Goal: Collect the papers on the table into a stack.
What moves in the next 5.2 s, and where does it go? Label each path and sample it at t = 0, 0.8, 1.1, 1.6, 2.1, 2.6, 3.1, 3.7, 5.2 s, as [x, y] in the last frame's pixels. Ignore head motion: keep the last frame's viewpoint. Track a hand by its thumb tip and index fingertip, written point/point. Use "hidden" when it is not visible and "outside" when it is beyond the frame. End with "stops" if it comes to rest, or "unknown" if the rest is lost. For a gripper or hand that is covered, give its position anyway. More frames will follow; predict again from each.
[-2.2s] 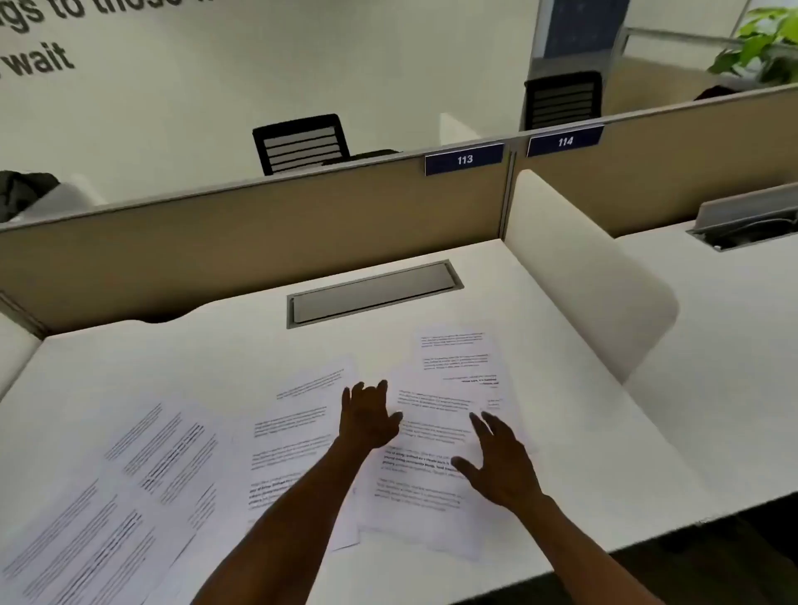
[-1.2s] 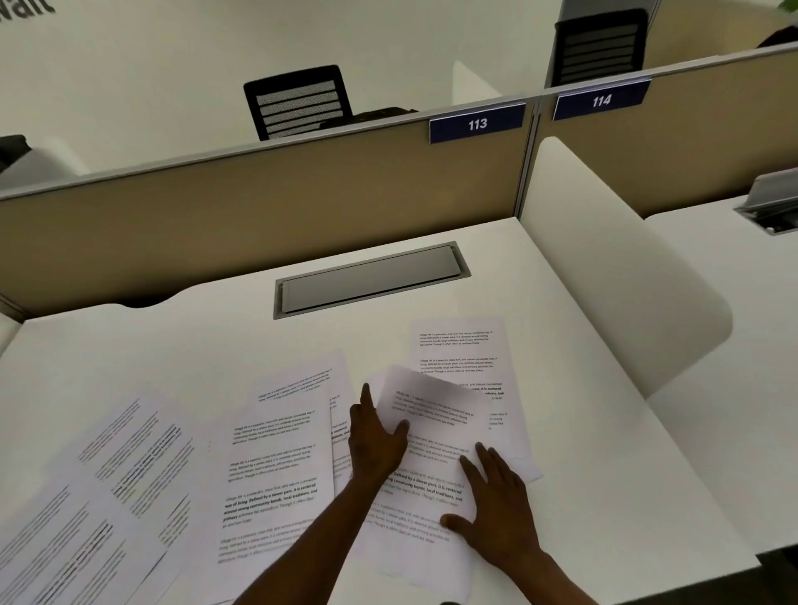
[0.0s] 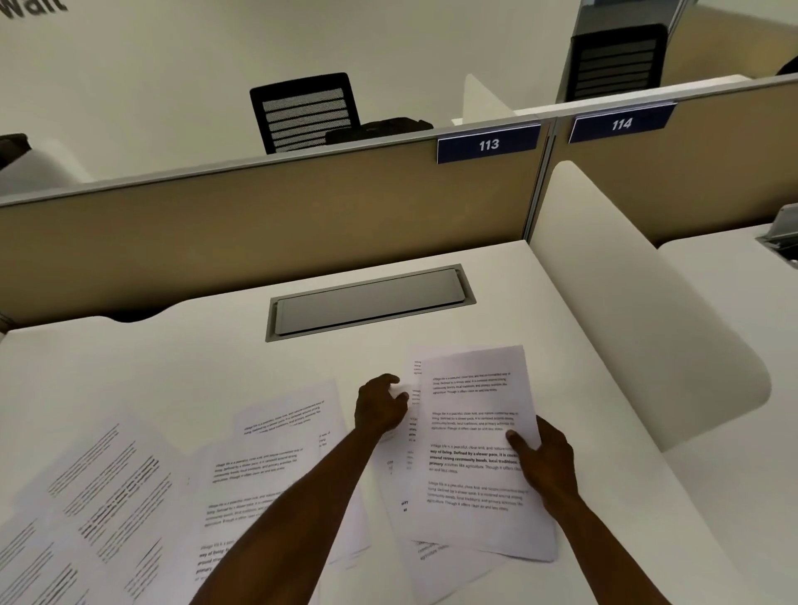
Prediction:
stack of printed papers: [480, 449] [472, 437] [475, 436] [484, 476] [470, 484] [464, 485] [459, 492] [513, 468] [445, 493]
printed paper sheet: [421, 505] [421, 505] [421, 505] [421, 505] [396, 489] hidden hidden [423, 497] [387, 502]
left hand: [407, 393]/[398, 380] [443, 366]/[408, 361] [441, 398]/[437, 370] [424, 439]/[418, 415] [433, 467]/[403, 446] [415, 451]/[387, 437] [412, 462]/[395, 440] [424, 476]/[384, 444] [409, 473]/[375, 444]
right hand: [510, 431]/[513, 419] [504, 419]/[512, 412] [508, 421]/[524, 410] [520, 435]/[525, 409] [509, 444]/[512, 421] [498, 449]/[508, 425] [485, 461]/[484, 432] [549, 458]/[551, 429] [458, 451]/[455, 426]

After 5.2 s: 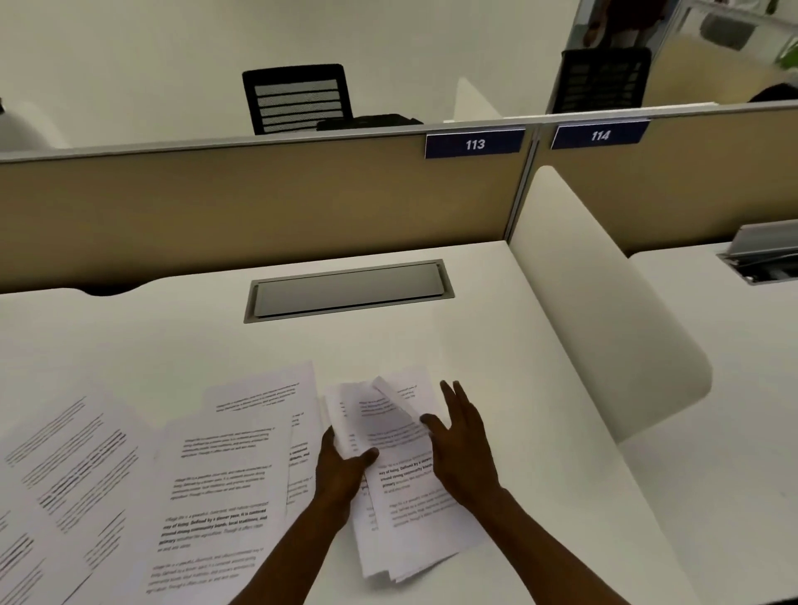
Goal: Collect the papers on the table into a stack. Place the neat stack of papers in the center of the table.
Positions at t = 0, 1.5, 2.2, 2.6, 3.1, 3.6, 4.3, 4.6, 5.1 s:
stack of printed papers: [411, 472] [422, 454] [378, 472] [276, 502] [252, 512] [237, 514] [208, 530] [216, 478] [253, 477]
printed paper sheet: [219, 509] [219, 509] [219, 509] [190, 508] [185, 505] [171, 486] hidden hidden hidden
left hand: [378, 453]/[347, 425] [381, 436]/[341, 386] [271, 479]/[238, 452] [159, 545]/[127, 530] [169, 541]/[100, 514] [160, 513]/[137, 501] [168, 539]/[144, 494] [169, 497]/[157, 453] [204, 470]/[196, 429]
right hand: [427, 433]/[426, 410] [443, 434]/[441, 408] [398, 456]/[400, 427] [302, 482]/[304, 451] [277, 485]/[291, 451] [275, 494]/[288, 460] [256, 482]/[270, 470] [265, 440]/[282, 429] [292, 448]/[293, 450]

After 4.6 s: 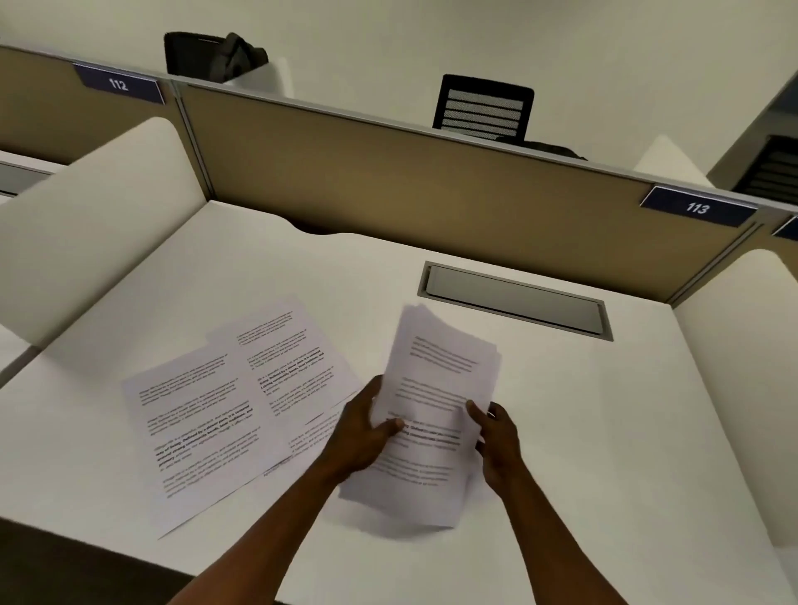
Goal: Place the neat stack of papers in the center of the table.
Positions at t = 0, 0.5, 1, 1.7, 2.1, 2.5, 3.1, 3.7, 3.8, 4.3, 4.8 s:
stack of printed papers: [426, 418] [449, 430] [441, 434] [452, 427] [453, 435] [453, 444] [455, 429] [411, 449] [390, 444] [235, 423] [170, 406]
left hand: [405, 418]/[398, 379] [429, 408]/[410, 371] [414, 406]/[386, 393] [427, 409]/[396, 392] [429, 407]/[396, 395] [429, 412]/[398, 399] [411, 398]/[407, 393] [366, 431]/[350, 402] [332, 422]/[323, 403] [173, 439]/[161, 430] [117, 418]/[150, 428]
right hand: [466, 404]/[470, 400] [486, 419]/[472, 421] [477, 425]/[499, 420] [488, 417]/[514, 410] [488, 424]/[513, 420] [491, 439]/[511, 427] [493, 405]/[498, 380] [442, 434]/[452, 398] [427, 422]/[434, 387] [261, 388]/[265, 350] [156, 382]/[153, 343]

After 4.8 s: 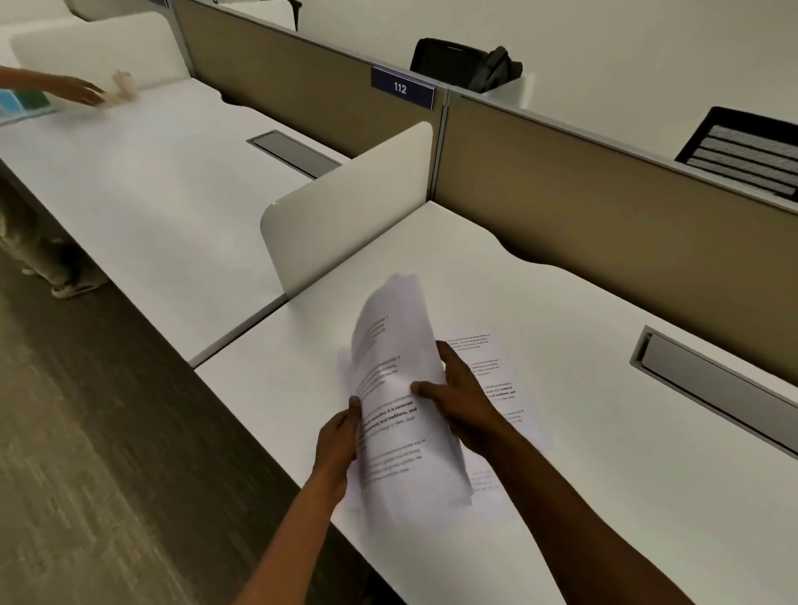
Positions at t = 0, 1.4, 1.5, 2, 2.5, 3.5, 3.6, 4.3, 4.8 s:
stack of printed papers: [401, 405] [387, 420] [387, 421] [439, 396] [464, 407] [469, 419] [469, 423] [484, 468] [458, 473]
printed paper sheet: [489, 486] [489, 486] [489, 486] [489, 486] [489, 486] [489, 486] [479, 474] [414, 391] hidden
left hand: [354, 395]/[368, 410] [365, 417]/[338, 408] [364, 418]/[339, 408] [392, 406]/[370, 398] [430, 409]/[401, 384] [438, 420]/[410, 388] [438, 422]/[410, 389] [413, 429]/[409, 406] [429, 464]/[408, 418]
right hand: [410, 386]/[413, 346] [418, 399]/[441, 385] [417, 399]/[433, 384] [470, 393]/[479, 357] [501, 391]/[500, 366] [497, 395]/[518, 376] [495, 400]/[513, 388] [523, 451]/[527, 432] [490, 460]/[499, 420]

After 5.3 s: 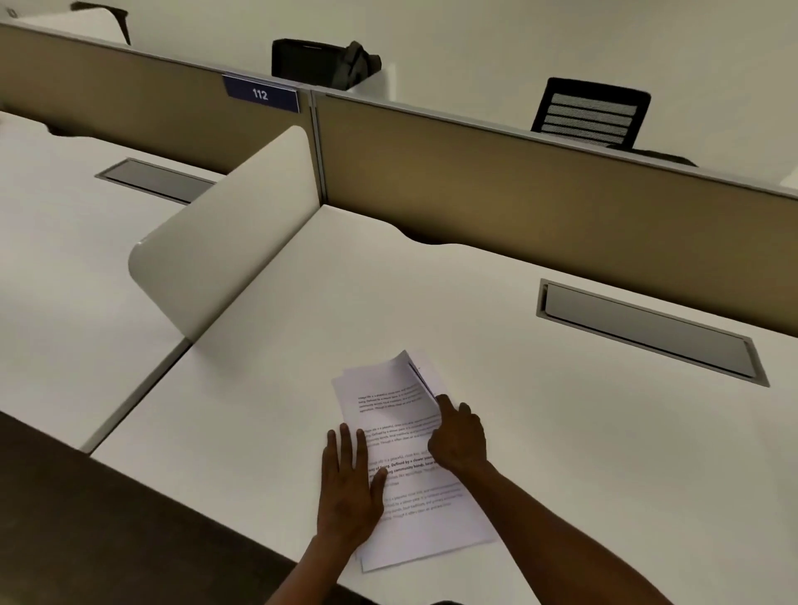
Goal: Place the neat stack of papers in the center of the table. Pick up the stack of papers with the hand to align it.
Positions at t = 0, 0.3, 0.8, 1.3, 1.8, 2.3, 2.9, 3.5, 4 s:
stack of printed papers: [409, 464] [411, 458] [413, 468] [437, 486] [593, 416] [675, 462] [674, 457] [690, 459] [696, 466]
left hand: [383, 468]/[355, 427] [381, 468]/[354, 427] [389, 460]/[356, 422] [415, 474]/[379, 438] [539, 404]/[537, 390] [626, 447]/[616, 424] [619, 434]/[616, 410] [663, 394]/[626, 321] [616, 388]/[619, 388]
right hand: [441, 436]/[439, 397] [430, 421]/[435, 401] [443, 436]/[463, 393] [470, 472]/[485, 431] [657, 438]/[659, 414] [717, 498]/[731, 480] [720, 485]/[727, 466] [778, 480]/[766, 473] outside

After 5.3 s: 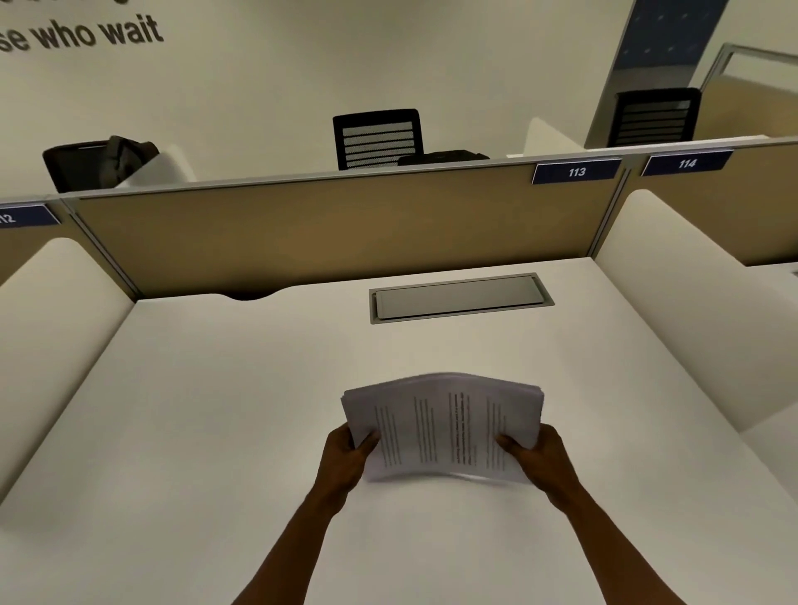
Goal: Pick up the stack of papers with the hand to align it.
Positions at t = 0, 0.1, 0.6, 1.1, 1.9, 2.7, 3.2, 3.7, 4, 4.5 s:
stack of printed papers: [443, 427] [450, 427] [451, 385] [433, 396] [432, 414] [443, 396] [416, 398] [412, 429] [416, 439] [431, 430]
left hand: [380, 432]/[379, 419] [373, 414]/[352, 385] [400, 371]/[405, 371] [385, 394]/[392, 389] [387, 414]/[392, 407] [384, 367]/[344, 310] [344, 371]/[350, 372] [350, 421]/[351, 418] [357, 441]/[356, 430] [336, 408]/[302, 371]
right hand: [497, 437]/[501, 430] [503, 425]/[506, 424] [487, 362]/[479, 337] [478, 392]/[471, 374] [463, 421]/[467, 407] [471, 390]/[469, 390] [518, 391]/[499, 347] [467, 430]/[469, 410] [471, 446]/[477, 423] [479, 419]/[483, 414]

